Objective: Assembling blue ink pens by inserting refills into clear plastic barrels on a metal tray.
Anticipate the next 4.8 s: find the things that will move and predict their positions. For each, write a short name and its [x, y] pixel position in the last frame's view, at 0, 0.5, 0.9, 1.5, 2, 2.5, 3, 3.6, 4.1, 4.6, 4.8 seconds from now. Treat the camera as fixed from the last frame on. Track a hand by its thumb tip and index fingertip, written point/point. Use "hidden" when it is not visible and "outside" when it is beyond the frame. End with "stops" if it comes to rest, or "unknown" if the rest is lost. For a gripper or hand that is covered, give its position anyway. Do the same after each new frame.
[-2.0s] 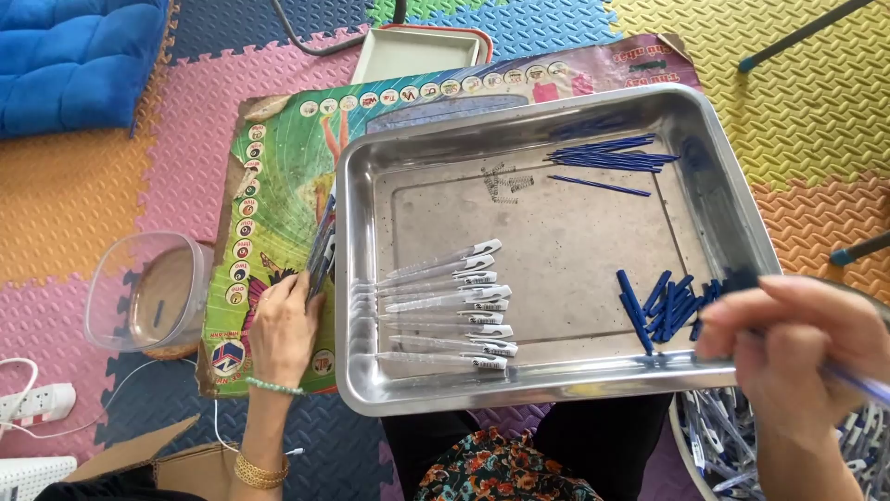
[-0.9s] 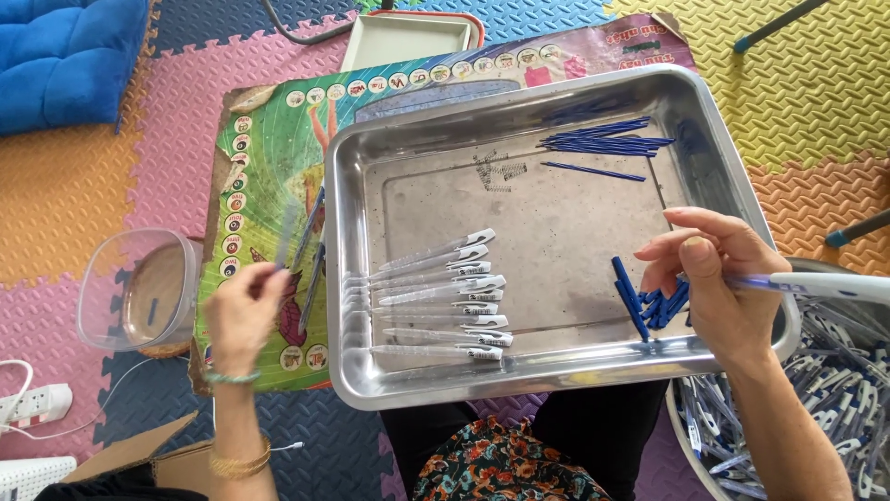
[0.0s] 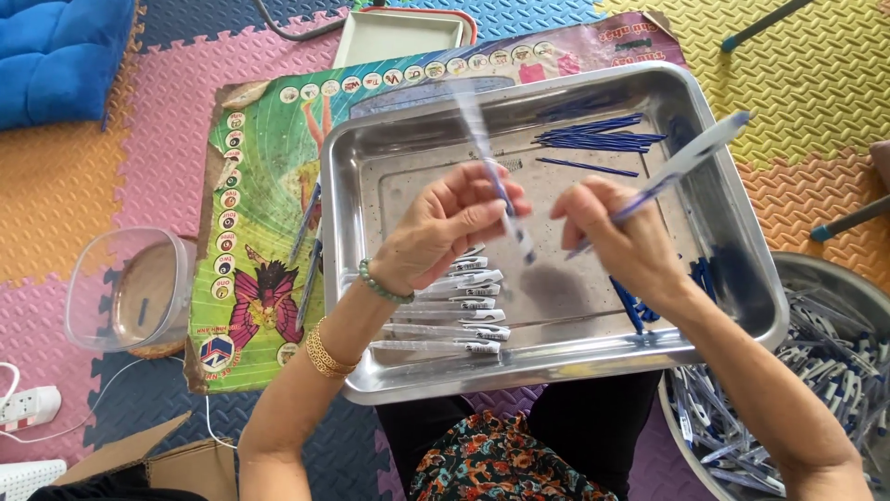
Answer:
white and blue click pen: [661, 184] [674, 154] [639, 116] [660, 173] [650, 186] [655, 178] [650, 180] [653, 185] [671, 257] [620, 113] [754, 98]
clear pen barrel with white clip: [494, 174] [521, 246] [526, 227] [520, 219] [519, 225] [521, 227] [521, 230] [521, 235] [515, 236] [521, 274] [513, 294]
blue pen plunger: hidden hidden hidden hidden hidden hidden hidden hidden hidden [569, 195] [667, 124]
left hand: [496, 202]/[505, 168] [525, 243]/[535, 213] [529, 224]/[546, 203] [515, 227]/[525, 192] [523, 233]/[528, 193] [523, 233]/[529, 195] [524, 234]/[528, 197] [526, 236]/[532, 199] [523, 241]/[527, 204] [529, 284]/[549, 207] [520, 299]/[556, 222]
right hand: [568, 193]/[551, 221] [599, 168]/[578, 186] [604, 150]/[601, 164] [555, 199]/[566, 189] [545, 206]/[552, 196] [547, 198]/[550, 194] [543, 201]/[551, 198] [543, 202]/[556, 200] [554, 212]/[558, 225] [580, 150]/[581, 189] [711, 89]/[705, 106]

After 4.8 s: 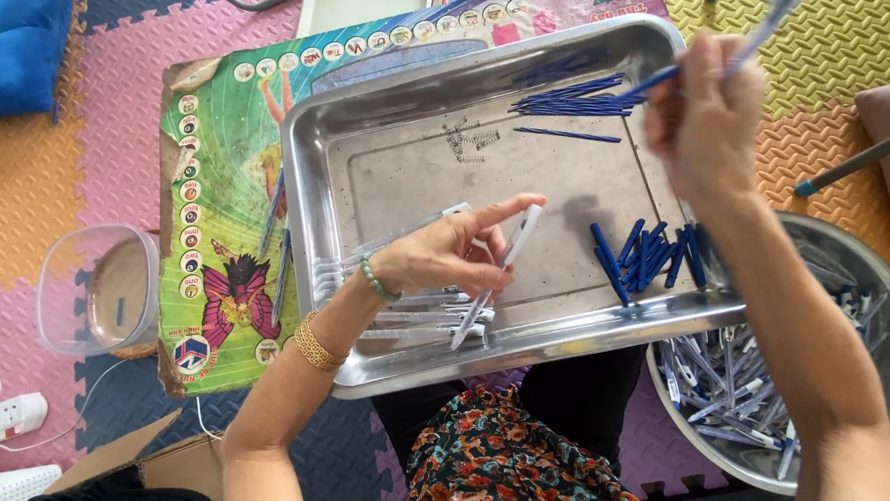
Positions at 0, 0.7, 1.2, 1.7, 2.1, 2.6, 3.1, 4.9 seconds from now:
white and blue click pen: [744, 49] [563, 140] [542, 142] [611, 82] [579, 106] [598, 87] [533, 183] hidden
clear pen barrel with white clip: [495, 276] [461, 200] [443, 168] [385, 138] [432, 143] [447, 143] [397, 218] [414, 244]
clear pen barrel with white clip: [271, 214] [271, 214] [271, 214] [271, 214] [271, 214] [271, 214] [271, 214] [284, 232]
blue pen plunger: [651, 84] [588, 123] [548, 149] [548, 149] [548, 149] [548, 149] hidden hidden
blue ink refill: hidden hidden hidden [542, 133] [538, 138] [568, 130] stops
left hand: [502, 281]/[537, 196] [489, 202]/[504, 202] [484, 169]/[490, 177] [415, 136]/[431, 123] [446, 142]/[453, 125] [466, 144]/[470, 132] [427, 214]/[433, 190] [289, 196]/[285, 181]
right hand: [698, 41]/[691, 60] [539, 177]/[512, 191] [525, 182]/[498, 193] [583, 140]/[575, 144] [571, 133]/[591, 150] [615, 106]/[610, 83] [554, 171]/[541, 171] [731, 357]/[721, 375]

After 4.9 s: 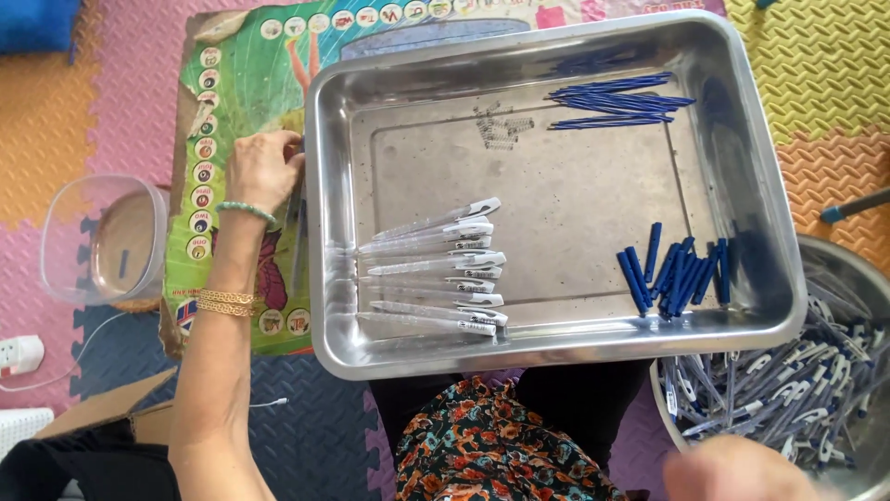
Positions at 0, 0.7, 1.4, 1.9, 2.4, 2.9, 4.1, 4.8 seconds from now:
white and blue click pen: hidden [728, 181] [682, 159] [648, 194] [672, 173] [642, 113] [633, 125] [649, 132]
clear pen barrel with white clip: [296, 195] [351, 127] [517, 184] [513, 188] [516, 207] [513, 238] [489, 121] [423, 202]
blue pen plunger: hidden hidden hidden hidden [571, 128] [566, 163] hidden hidden
left hand: [305, 158]/[302, 142] [357, 127]/[356, 71] [513, 190]/[527, 142] [514, 194]/[519, 151] [509, 217]/[537, 172] [507, 243]/[548, 171] [533, 132]/[526, 141] [432, 209]/[448, 193]
right hand: [755, 376]/[742, 392] [576, 202]/[591, 170] [550, 165]/[543, 153] [537, 166]/[546, 169] [596, 126]/[589, 97] [569, 137]/[571, 168] [577, 158]/[556, 169] [615, 157]/[616, 158]

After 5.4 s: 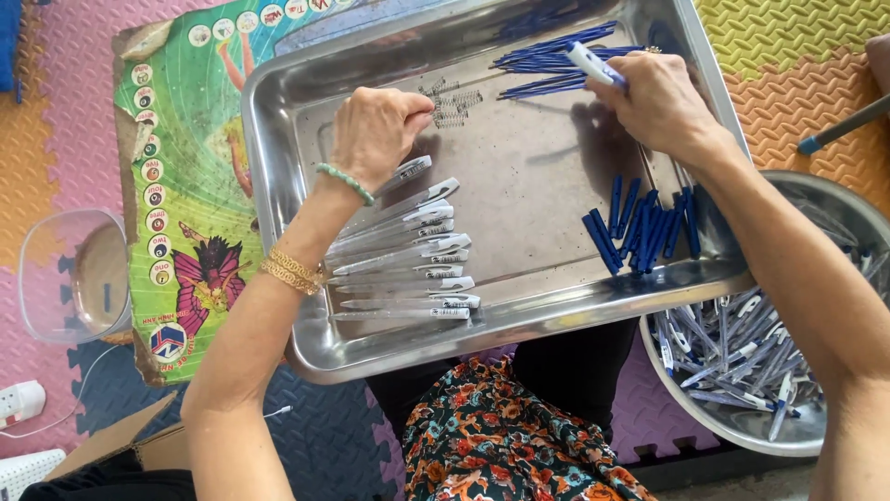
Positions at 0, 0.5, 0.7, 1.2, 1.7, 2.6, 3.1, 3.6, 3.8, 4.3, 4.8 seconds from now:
white and blue click pen: [601, 70] [546, 119] [547, 112] [568, 94] [573, 99] [703, 71] [633, 109] [623, 109] [611, 109] [566, 143] [623, 117]
clear pen barrel with white clip: hidden hidden hidden [250, 191] [193, 188] [465, 176] [464, 172] [468, 169] [468, 172] [457, 184] [466, 188]
blue ink refill: [556, 90] [538, 100] [535, 84] [546, 78] hidden hidden hidden hidden hidden hidden hidden
left hand: [426, 115]/[433, 107] [392, 195]/[419, 184] [377, 191]/[395, 167] [253, 207]/[254, 180] [177, 151]/[160, 108] [452, 166]/[475, 134] [459, 181]/[477, 134] [463, 182]/[479, 137] [470, 184]/[484, 140] [462, 180]/[464, 136] [470, 188]/[482, 144]
right hand: [597, 82]/[606, 90] [567, 102]/[552, 100] [569, 96]/[553, 82] [591, 98]/[552, 78] [542, 108]/[533, 91] [612, 56]/[547, 130] [492, 145]/[514, 137] [488, 149]/[507, 141] [487, 151]/[508, 145] [476, 156]/[492, 145] [558, 81]/[535, 86]

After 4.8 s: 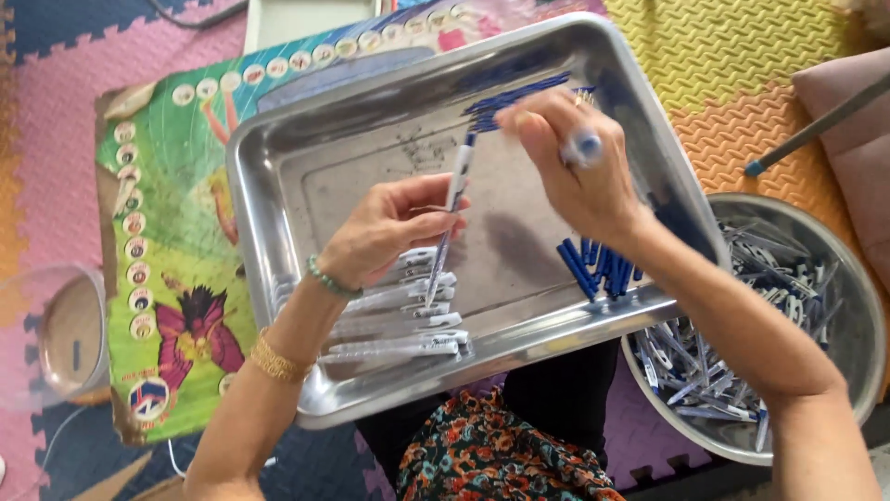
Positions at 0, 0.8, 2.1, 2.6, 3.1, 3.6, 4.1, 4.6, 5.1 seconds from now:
white and blue click pen: [581, 149] [508, 186] [579, 174] [552, 260] [553, 116] [608, 154] [513, 172] [523, 134] [534, 125]
clear pen barrel with white clip: [449, 218] [448, 249] [461, 222] [461, 219] [464, 245] [439, 285] [425, 199] [347, 134] [365, 222]
left hand: [453, 218]/[461, 178] [459, 237]/[476, 182] [466, 222]/[473, 182] [469, 213]/[467, 179] [471, 262]/[493, 202] [455, 287]/[489, 221] [450, 182]/[449, 193] [377, 137]/[369, 144] [378, 227]/[392, 211]
right hand: [523, 121]/[504, 126] [498, 160]/[492, 178] [475, 196]/[482, 189] [465, 210]/[471, 215] [498, 175]/[493, 180] [612, 170]/[618, 175] [519, 222]/[514, 220] [555, 139]/[555, 142] [571, 136]/[556, 110]

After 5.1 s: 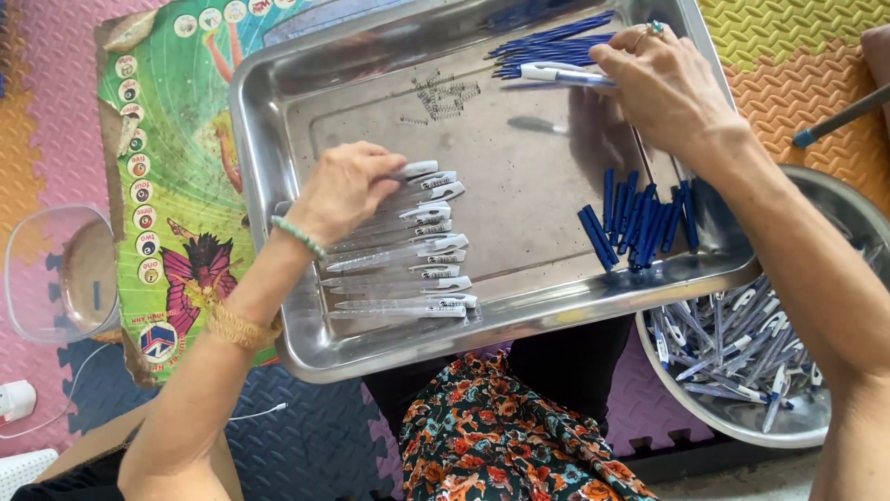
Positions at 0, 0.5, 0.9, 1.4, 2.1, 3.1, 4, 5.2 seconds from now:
white and blue click pen: [573, 75] [722, 73] [753, 116] [756, 113] hidden hidden hidden hidden
blue ink refill: [556, 85] [562, 68] stops
bunch of white and blue pens: hidden hidden hidden hidden hidden [674, 319] outside [187, 197]
left hand: [392, 184]/[407, 167] [334, 295]/[286, 229] [312, 288]/[259, 241] [243, 256]/[213, 212] [286, 263]/[280, 217] [270, 264]/[268, 224] [272, 253]/[255, 200] [115, 191]/[165, 164]
right hand: [614, 90]/[601, 58] [725, 103]/[720, 58] [736, 145]/[724, 120] [737, 142]/[724, 117] [721, 244]/[734, 221] [644, 315]/[656, 288] [849, 259]/outside [179, 220]/[186, 160]

